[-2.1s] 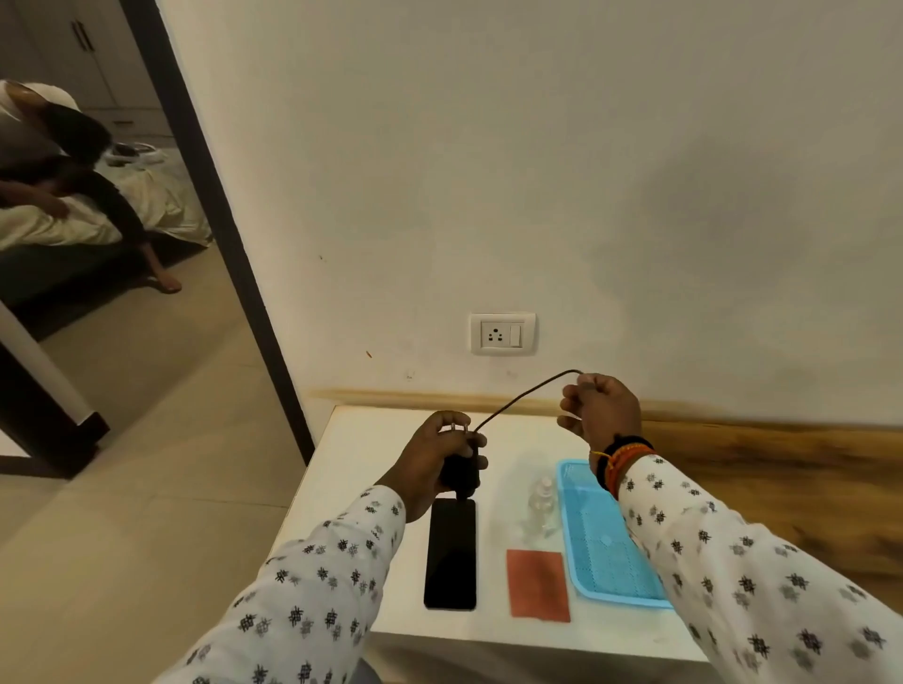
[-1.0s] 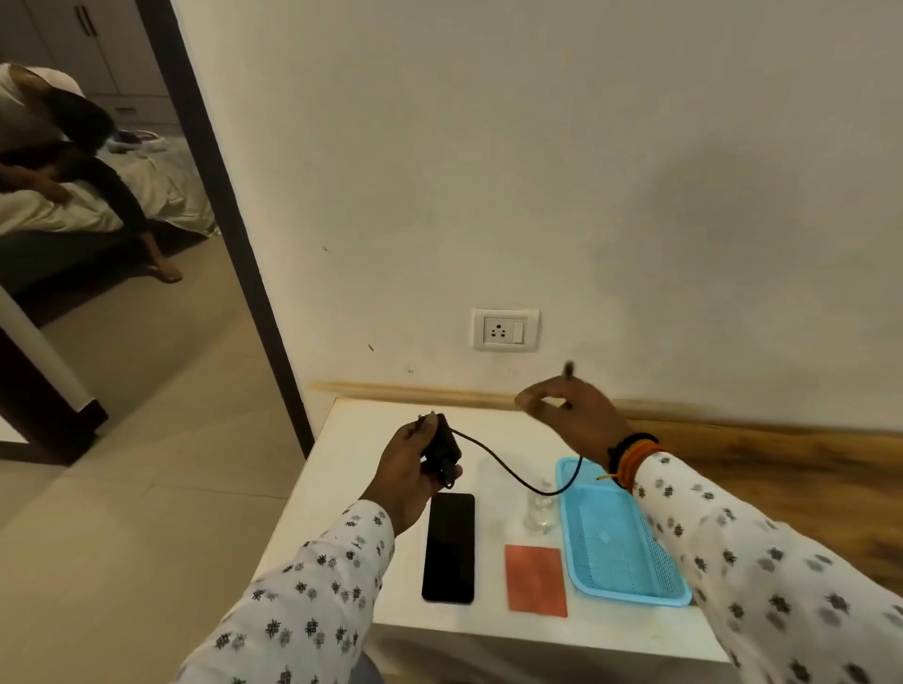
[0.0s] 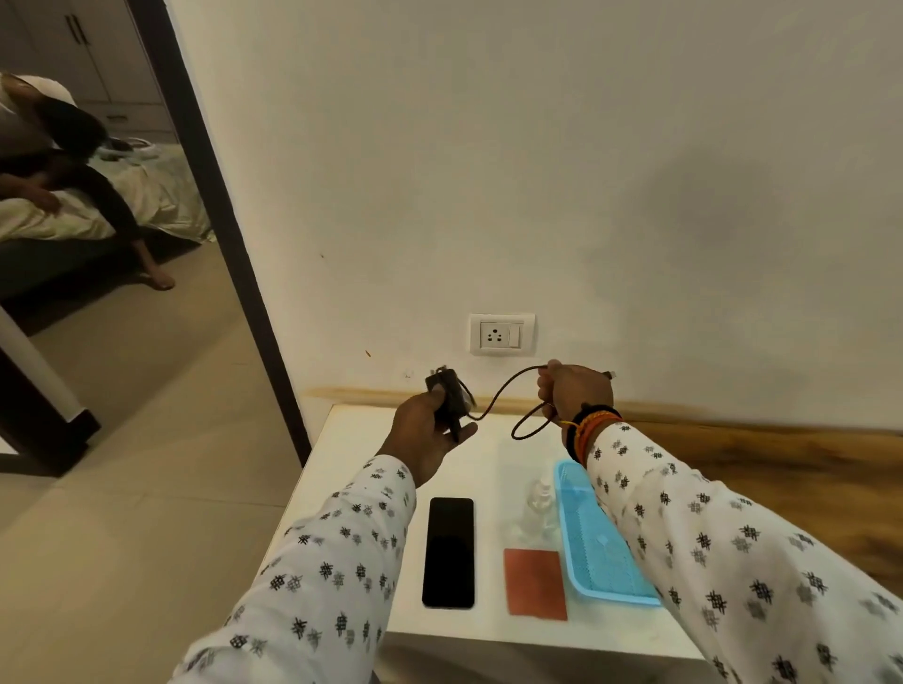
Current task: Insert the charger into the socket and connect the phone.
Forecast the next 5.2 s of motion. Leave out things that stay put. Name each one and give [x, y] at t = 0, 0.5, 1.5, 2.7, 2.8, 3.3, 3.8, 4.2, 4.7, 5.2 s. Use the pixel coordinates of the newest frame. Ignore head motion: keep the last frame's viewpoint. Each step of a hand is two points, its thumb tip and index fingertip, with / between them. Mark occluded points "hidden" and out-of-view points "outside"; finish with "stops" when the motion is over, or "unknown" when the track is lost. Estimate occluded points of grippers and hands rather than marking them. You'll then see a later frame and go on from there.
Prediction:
black charger with cable: [447, 395] [415, 423] [389, 394] [464, 349] [480, 353] [580, 332] [603, 324] [638, 326] [599, 341] [528, 350]
left hand: [443, 392]/[457, 392] [409, 422]/[412, 419] [377, 387]/[381, 389] [470, 366]/[461, 337] [487, 379]/[473, 344] [387, 447]/[391, 456] [334, 460]/[330, 467] [258, 515]/[263, 531] [338, 479]/[333, 505] [419, 421]/[426, 432]
right hand: [550, 367]/[538, 375] [641, 343]/[621, 340] [712, 314]/[695, 319] [456, 346]/[462, 336] [465, 346]/[474, 344] [575, 316]/[566, 327] [597, 315]/[603, 322] [637, 319]/[648, 322] [590, 350]/[596, 344] [528, 360]/[531, 356]

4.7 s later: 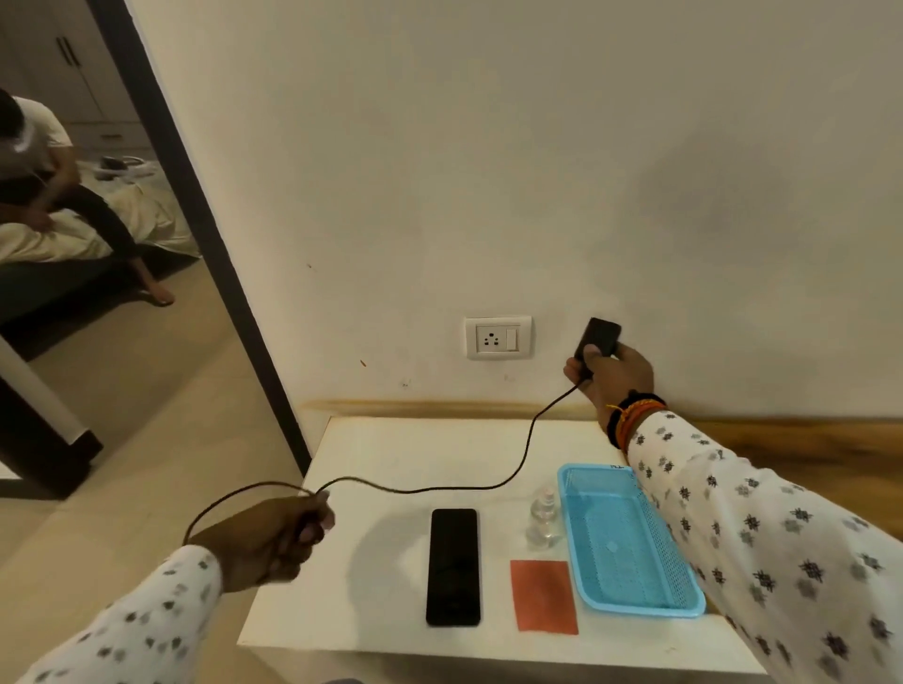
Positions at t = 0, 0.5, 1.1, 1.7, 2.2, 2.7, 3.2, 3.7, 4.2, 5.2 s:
black charger with cable: [597, 343] [524, 355] [493, 368] [490, 359] stops
left hand: [331, 499]/[326, 527] [414, 433]/[421, 445] [423, 449]/[424, 464] [445, 448]/[446, 466] [446, 453]/[448, 469] [437, 458]/[446, 470] [424, 456]/[433, 467] [461, 482]/[454, 479] [450, 439]/[455, 441] [407, 453]/[418, 456]
right hand: [588, 352]/[595, 345] [524, 365]/[527, 361] [495, 379]/[501, 376] [493, 371]/[497, 367] [495, 361]/[495, 361] [498, 346]/[507, 356] [442, 468]/[434, 500] [520, 452]/[476, 472] [466, 485]/[444, 500] [475, 475]/[473, 490]

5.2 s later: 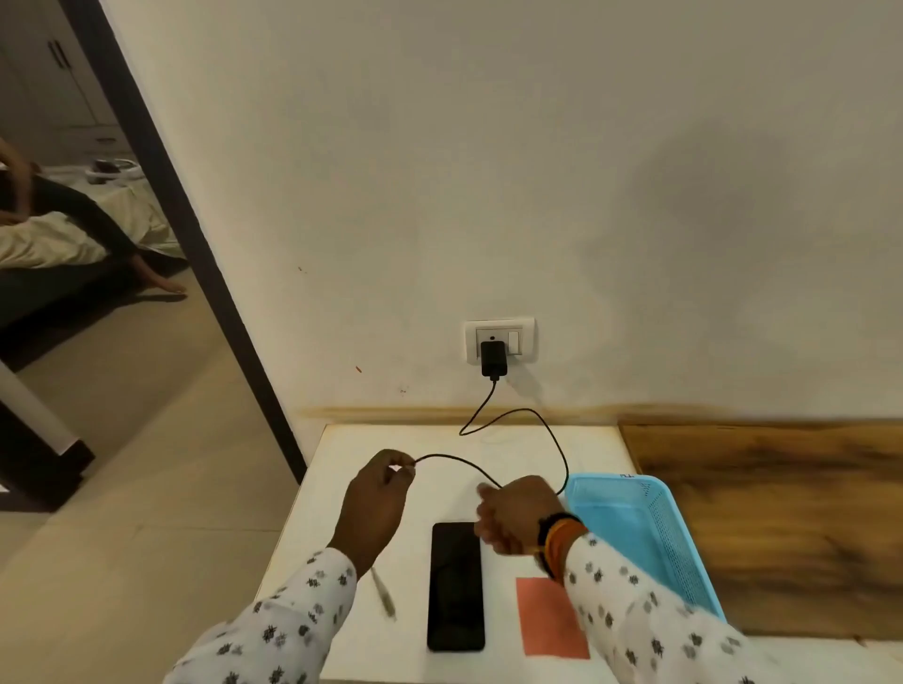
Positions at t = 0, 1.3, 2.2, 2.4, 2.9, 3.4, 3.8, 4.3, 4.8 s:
black smartphone: [456, 585] [460, 580] [433, 420] [439, 412] [441, 407] [436, 412] [442, 413] stops
left hand: [405, 467]/[416, 470] [483, 597]/[453, 577] [395, 408]/[428, 409] [405, 406]/[430, 400] [411, 401]/[431, 394] [405, 406]/[423, 398] [409, 408]/[427, 400] [418, 403]/[430, 394] [411, 394]/[426, 390]
right hand: [478, 490]/[476, 506] [518, 480]/[513, 468] [480, 470]/[470, 474] [485, 477]/[474, 481] [485, 476]/[477, 485] [479, 478]/[472, 484] [478, 481]/[470, 493] [484, 473]/[476, 484] [473, 466]/[465, 478]

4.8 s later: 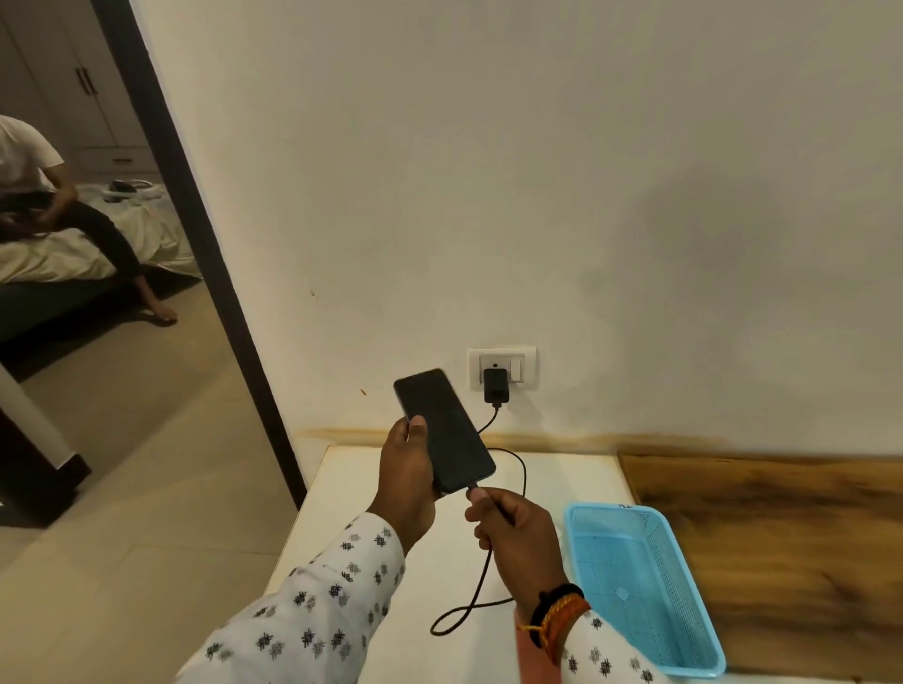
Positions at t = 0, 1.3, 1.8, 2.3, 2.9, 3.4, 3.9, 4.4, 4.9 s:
black smartphone: [444, 432] [348, 442] [364, 467] [374, 456] [381, 456] [378, 465] [380, 470] stops
left hand: [417, 419]/[431, 416] [346, 445]/[331, 438] [360, 476]/[351, 470] [370, 466]/[368, 458] [375, 465]/[372, 458] [377, 472]/[372, 469] [377, 479]/[375, 487] [381, 456]/[379, 468] [414, 485]/[403, 485]
right hand: [476, 491]/[468, 503] [490, 477]/[488, 465] [532, 441]/[521, 412] [543, 438]/[525, 416] [523, 469]/[510, 457] [529, 483]/[514, 473] [523, 481]/[510, 473] [526, 483]/[514, 473] [510, 503]/[507, 456]

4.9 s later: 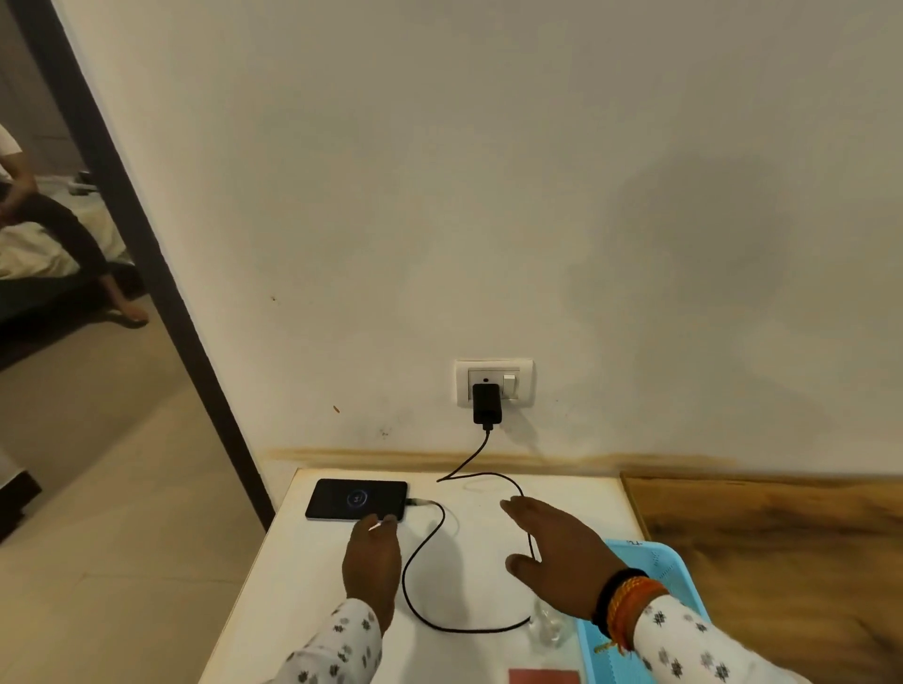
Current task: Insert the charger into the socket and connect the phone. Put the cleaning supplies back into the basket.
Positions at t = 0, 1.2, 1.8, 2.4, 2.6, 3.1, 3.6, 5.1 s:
red cleaning cloth: [543, 677] [543, 677] [543, 677] outside outside outside outside [614, 614]
small clear spray bottle: [549, 625] [549, 625] [549, 625] [549, 625] [549, 625] [549, 625] [549, 625] [580, 583]
left hand: [391, 521]/[380, 518] [479, 643]/[441, 596] [511, 680]/[489, 616] outside/[487, 637] outside/[488, 651] outside outside [601, 598]/[578, 551]
right hand: [504, 550]/[500, 490] outside/[580, 606] outside outside/[533, 667] outside outside outside [592, 646]/[596, 582]

